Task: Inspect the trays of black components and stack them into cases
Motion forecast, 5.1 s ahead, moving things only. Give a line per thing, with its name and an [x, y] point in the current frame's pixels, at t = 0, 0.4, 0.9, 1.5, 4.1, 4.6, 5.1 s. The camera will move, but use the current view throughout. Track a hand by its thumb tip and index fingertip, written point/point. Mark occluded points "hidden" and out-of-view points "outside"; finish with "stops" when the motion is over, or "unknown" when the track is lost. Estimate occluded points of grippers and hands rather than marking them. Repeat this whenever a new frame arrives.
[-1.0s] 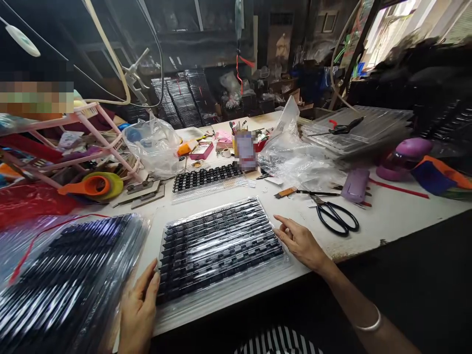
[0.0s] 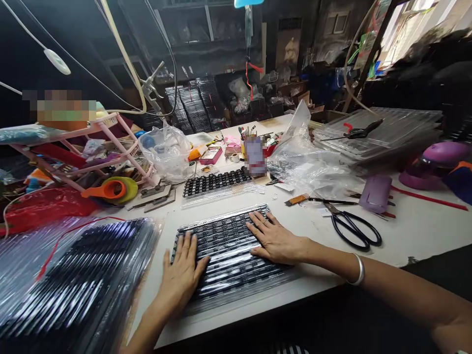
tray of black component strips: [227, 256] [227, 256] [227, 256] [227, 256] [250, 293] [231, 269] [233, 262]
clear ribbed plastic tray cover: hidden hidden hidden hidden [251, 291] [231, 268] [233, 260]
left hand: [205, 256]/[196, 236] [237, 247]/[231, 222] [237, 243]/[229, 221] [192, 245]/[191, 228] unknown
right hand: [249, 253]/[245, 224] [238, 254]/[233, 221] [238, 238]/[239, 214] [241, 239]/[238, 220] [329, 280]/[296, 267] [273, 221]/[279, 228] [284, 240]/[279, 228]

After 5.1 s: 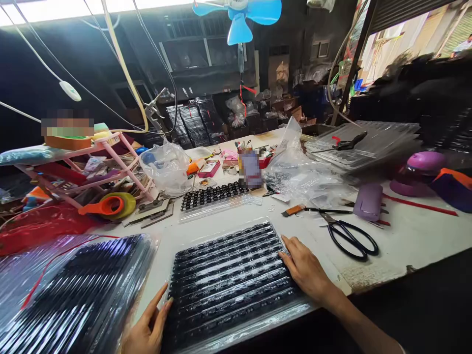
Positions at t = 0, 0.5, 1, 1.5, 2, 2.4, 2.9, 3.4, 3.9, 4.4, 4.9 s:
clear ribbed plastic tray cover: [232, 277] [234, 279] [241, 235] [253, 235] [253, 235] [256, 228] [268, 220] [269, 208] [260, 208] [246, 213] [223, 266]
right hand: [283, 254]/[278, 242] [281, 245]/[277, 229] [303, 233]/[296, 219] [309, 238]/[305, 225] [308, 238]/[304, 225] [313, 237]/[306, 225] [318, 236]/[308, 227] [323, 238]/[313, 227] [321, 234]/[315, 227] [312, 222]/[304, 206] [291, 259]/[284, 241]

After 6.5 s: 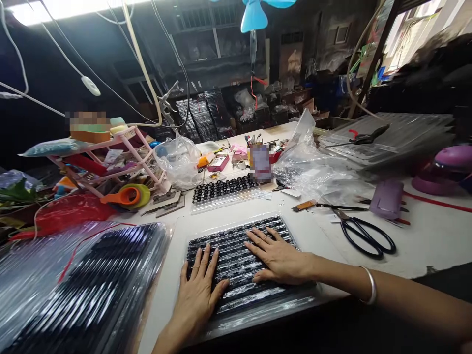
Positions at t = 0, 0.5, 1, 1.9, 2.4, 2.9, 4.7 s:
tray of black component strips: [240, 267] [240, 267] [247, 269] [241, 265] [253, 259] [247, 265] [247, 264]
left hand: [222, 276]/[217, 250] [210, 278]/[207, 252] [193, 284]/[194, 260] unknown
right hand: [251, 279]/[243, 240] [264, 260]/[260, 233] [290, 225]/[279, 218] [318, 268]/[306, 249] [325, 272]/[308, 250] [305, 272]/[302, 272] [308, 267]/[312, 271]

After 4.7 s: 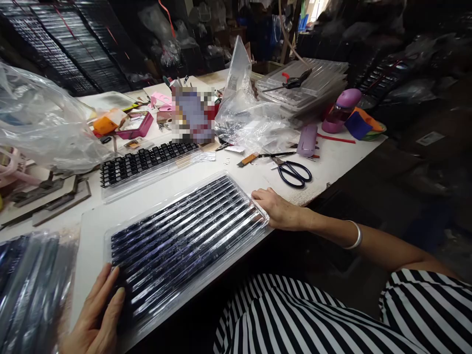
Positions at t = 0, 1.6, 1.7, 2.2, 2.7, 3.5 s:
tray of black component strips: [186, 241] [187, 245] [187, 244] [204, 267] [199, 275] [195, 246]
clear ribbed plastic tray cover: [186, 238] [187, 242] [187, 241] [203, 263] [198, 268] hidden
left hand: [126, 290]/[116, 266] [121, 290]/[115, 265] [127, 288]/[119, 263] [117, 342]/[125, 302] [75, 344]/[88, 311] [124, 291]/[113, 273]
right hand: [253, 215]/[257, 218] [251, 192]/[240, 186] [245, 197]/[230, 188] [262, 209]/[239, 203] [264, 208]/[250, 201] [244, 208]/[241, 194]

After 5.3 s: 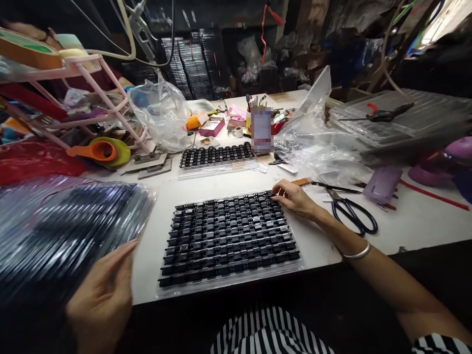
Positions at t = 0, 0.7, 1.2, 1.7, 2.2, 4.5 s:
clear ribbed plastic tray cover: [70, 241] [105, 224] [106, 226] [101, 227] [29, 261] outside
left hand: [135, 259]/[134, 245] [159, 229]/[158, 220] [158, 230]/[155, 221] [154, 229]/[154, 223] [165, 238]/[167, 218] outside
right hand: [274, 195]/[275, 195] [275, 194]/[276, 194] [280, 195]/[270, 197] [284, 192]/[272, 185] [288, 196]/[278, 189] [292, 225]/[287, 211]

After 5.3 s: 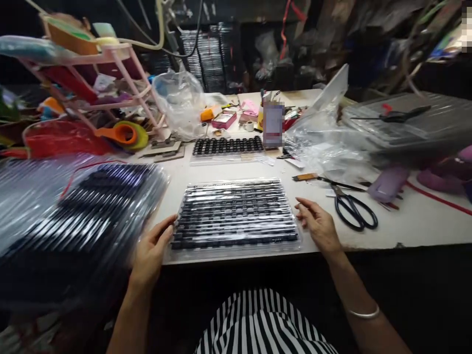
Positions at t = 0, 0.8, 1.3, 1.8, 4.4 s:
tray of black component strips: [236, 216] [232, 219] [300, 251] [360, 291] hidden
clear ribbed plastic tray cover: [236, 211] [233, 216] [305, 252] [367, 292] hidden
left hand: [174, 224]/[176, 215] [193, 206]/[188, 195] unknown
right hand: [300, 205]/[297, 198] [285, 206]/[277, 192] [386, 300]/[382, 276] [440, 297]/[433, 290] unknown

